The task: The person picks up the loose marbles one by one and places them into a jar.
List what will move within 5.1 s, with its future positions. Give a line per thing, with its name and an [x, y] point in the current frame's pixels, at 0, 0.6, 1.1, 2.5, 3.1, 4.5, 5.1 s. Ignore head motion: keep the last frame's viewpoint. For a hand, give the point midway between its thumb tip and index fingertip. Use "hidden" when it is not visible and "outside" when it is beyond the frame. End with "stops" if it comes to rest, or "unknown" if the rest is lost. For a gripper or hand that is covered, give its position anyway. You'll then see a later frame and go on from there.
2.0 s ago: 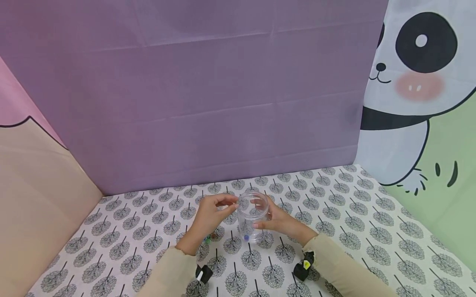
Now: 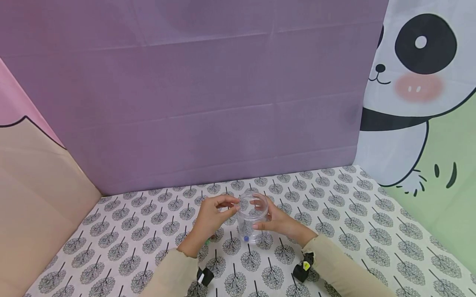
left hand: [233, 204] [231, 205] [226, 207] [213, 218] [206, 222] [198, 222] [198, 223]

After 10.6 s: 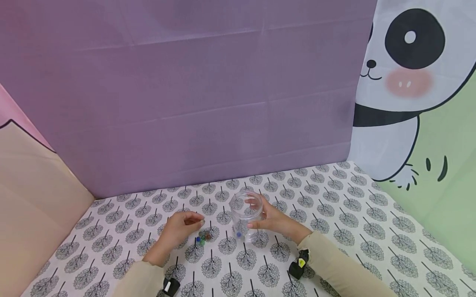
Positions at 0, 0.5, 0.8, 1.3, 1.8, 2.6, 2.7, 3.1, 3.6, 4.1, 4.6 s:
yellow-green glass marble: [203, 221] [209, 221] [212, 221] [218, 221] [222, 218] [225, 213] [225, 213] [225, 209] [226, 207] [229, 205] [233, 204]
left hand: [198, 219] [204, 220] [207, 220] [213, 219] [217, 217] [220, 211] [220, 211] [219, 208] [220, 205] [224, 204] [228, 203]

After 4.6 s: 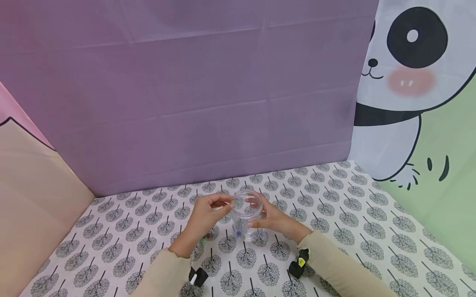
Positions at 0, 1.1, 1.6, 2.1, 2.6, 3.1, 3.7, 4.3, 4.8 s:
yellow-green glass marble: [233, 203] [235, 204] [241, 220] [248, 238] stops
left hand: [228, 202] [229, 204] [229, 205] [224, 206] [215, 210] [208, 209] [204, 209] [201, 210] [200, 210]

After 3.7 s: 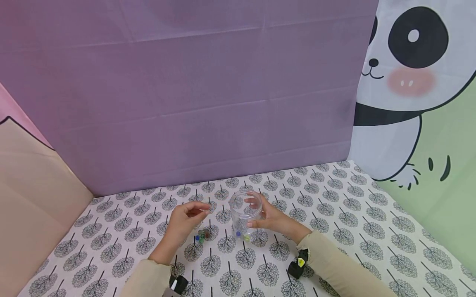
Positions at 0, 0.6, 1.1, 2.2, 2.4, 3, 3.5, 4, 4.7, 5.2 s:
left hand: [204, 209] [201, 210] [200, 210] [195, 210] [195, 211] [193, 214] [192, 216] [193, 218] stops

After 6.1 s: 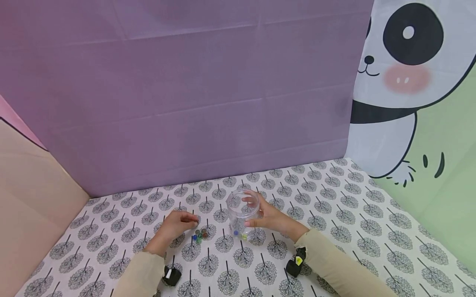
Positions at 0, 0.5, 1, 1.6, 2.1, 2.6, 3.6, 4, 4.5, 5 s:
pale clear glass marble: [197, 223] [199, 222] [200, 219] [203, 213] [207, 211] [210, 209] [216, 209] [218, 207] [220, 206] [221, 204]
left hand: [192, 220] [194, 220] [195, 216] [200, 210] [203, 209] [205, 209] [212, 207] [214, 205] [215, 205] [217, 202]

